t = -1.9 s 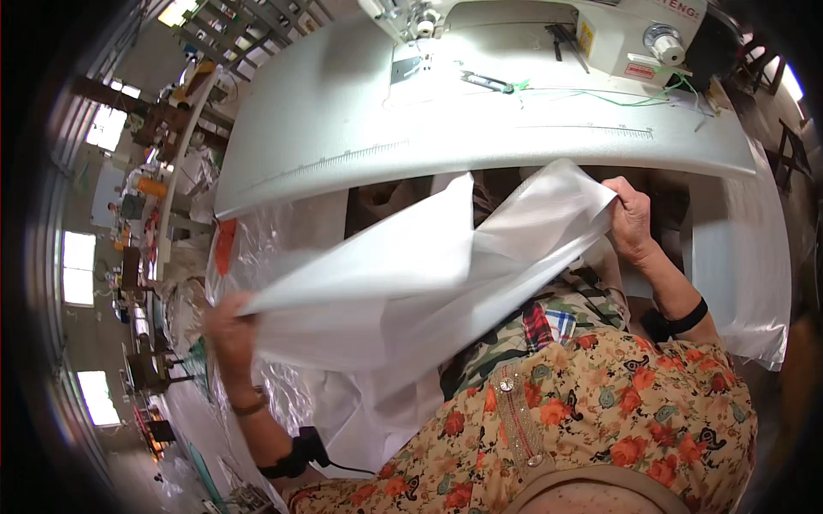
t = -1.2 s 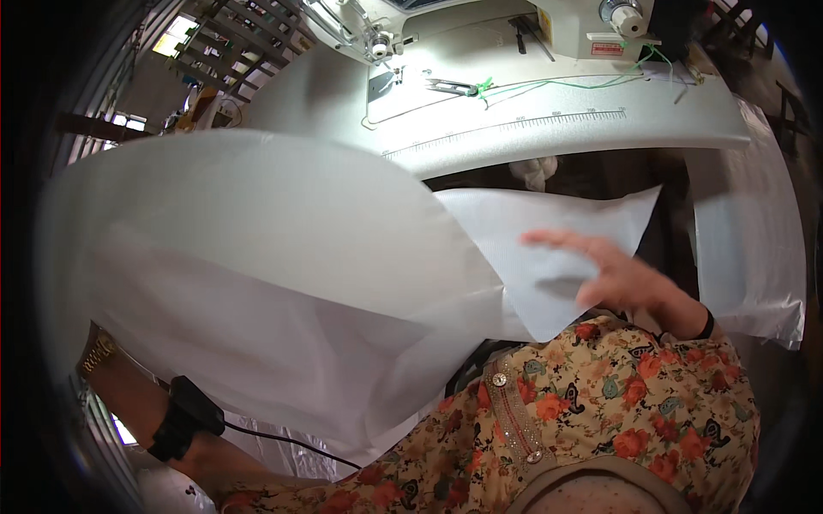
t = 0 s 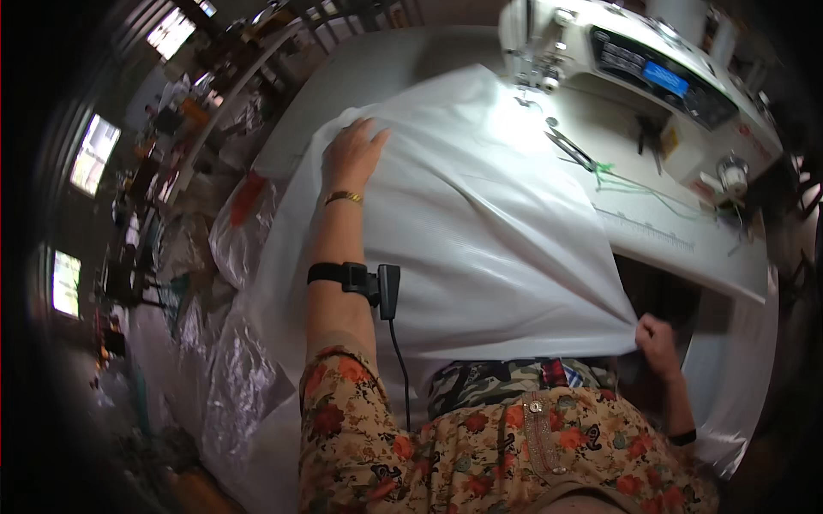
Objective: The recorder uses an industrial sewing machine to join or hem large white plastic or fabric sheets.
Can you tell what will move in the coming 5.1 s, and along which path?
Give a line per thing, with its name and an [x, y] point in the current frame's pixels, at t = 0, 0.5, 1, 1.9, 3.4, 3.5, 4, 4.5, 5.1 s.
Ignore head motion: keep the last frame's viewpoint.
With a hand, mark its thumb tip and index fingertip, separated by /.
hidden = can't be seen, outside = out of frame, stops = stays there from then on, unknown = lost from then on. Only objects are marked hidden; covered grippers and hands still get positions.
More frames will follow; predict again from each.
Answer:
white woven sack: [463, 244] [422, 269] [425, 260] [411, 238] [408, 306] [339, 301] [499, 191] stops
clear plastic liner bag: [242, 308] [242, 308] [242, 308] [255, 284] [137, 395] [172, 389] [339, 509] [394, 356] [438, 444]
left hand: [389, 131]/[370, 121] [399, 140]/[392, 128] [352, 246]/[360, 249] [291, 244]/[292, 242] [256, 263]/[233, 238] [365, 235]/[339, 203] [221, 142]/[214, 161] [290, 124]/[284, 146] [248, 146]/[249, 161]
right hand: [635, 337]/[637, 338] [457, 167]/[448, 151] [393, 125]/[398, 114] [389, 130]/[392, 120] [334, 242]/[312, 185] [387, 320]/[355, 268] [541, 272]/[528, 267] [470, 284]/[456, 227] [512, 177]/[500, 190]

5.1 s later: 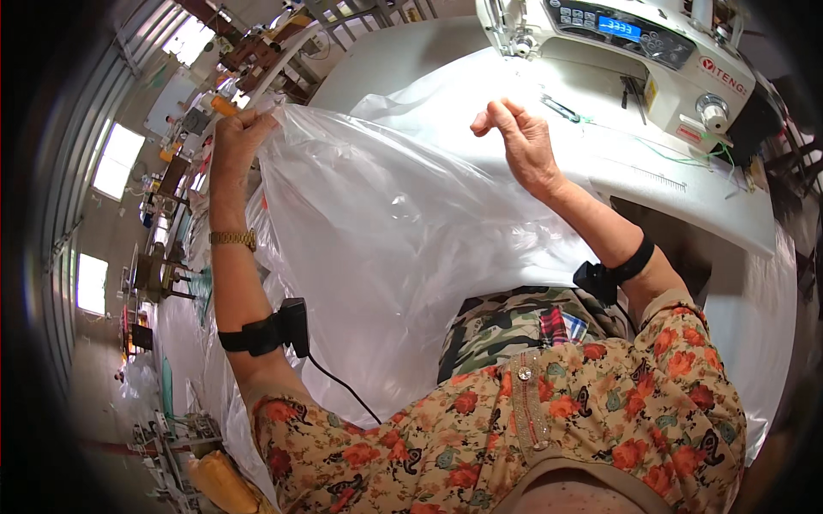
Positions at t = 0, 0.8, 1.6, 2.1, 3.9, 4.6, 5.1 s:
clear plastic liner bag: [373, 244] [385, 232] [406, 219] [429, 244] [471, 232] [486, 233] [488, 234]
left hand: [277, 113]/[278, 125] [316, 79]/[313, 105] [347, 103]/[328, 126] [465, 150]/[455, 110] [511, 155]/[512, 148] [521, 185]/[515, 173] [512, 168]/[510, 173]
right hand: [483, 119]/[477, 133] [517, 152]/[521, 142] [518, 106]/[502, 121] [519, 150]/[508, 175] [526, 171]/[520, 171] [544, 149]/[533, 166] [534, 163]/[526, 168]

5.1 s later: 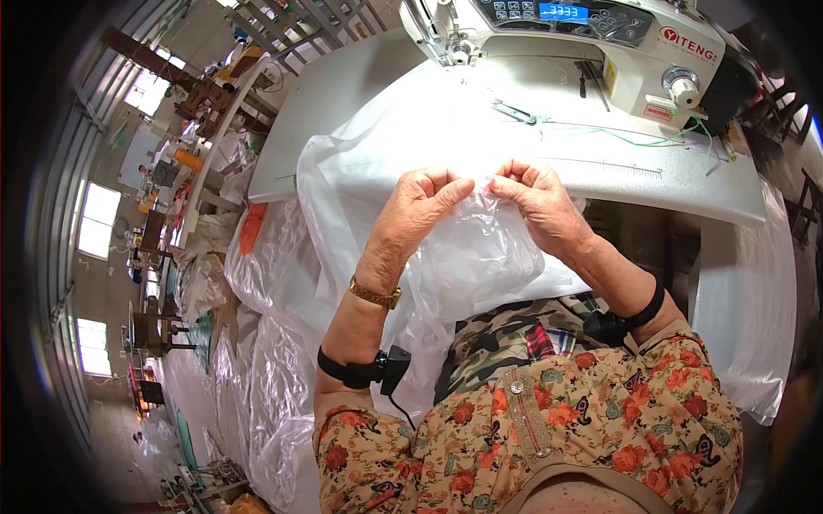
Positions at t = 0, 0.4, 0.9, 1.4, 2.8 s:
clear plastic liner bag: [457, 263] [449, 264] [441, 260] [439, 258] [407, 227]
left hand: [469, 192]/[469, 195] [463, 182]/[466, 189] [444, 157]/[452, 166] [436, 150]/[445, 165] [341, 39]/[346, 54]
right hand: [491, 181]/[484, 187] [494, 180]/[496, 169] [483, 228]/[497, 211] [485, 219]/[497, 216] [460, 243]/[450, 251]

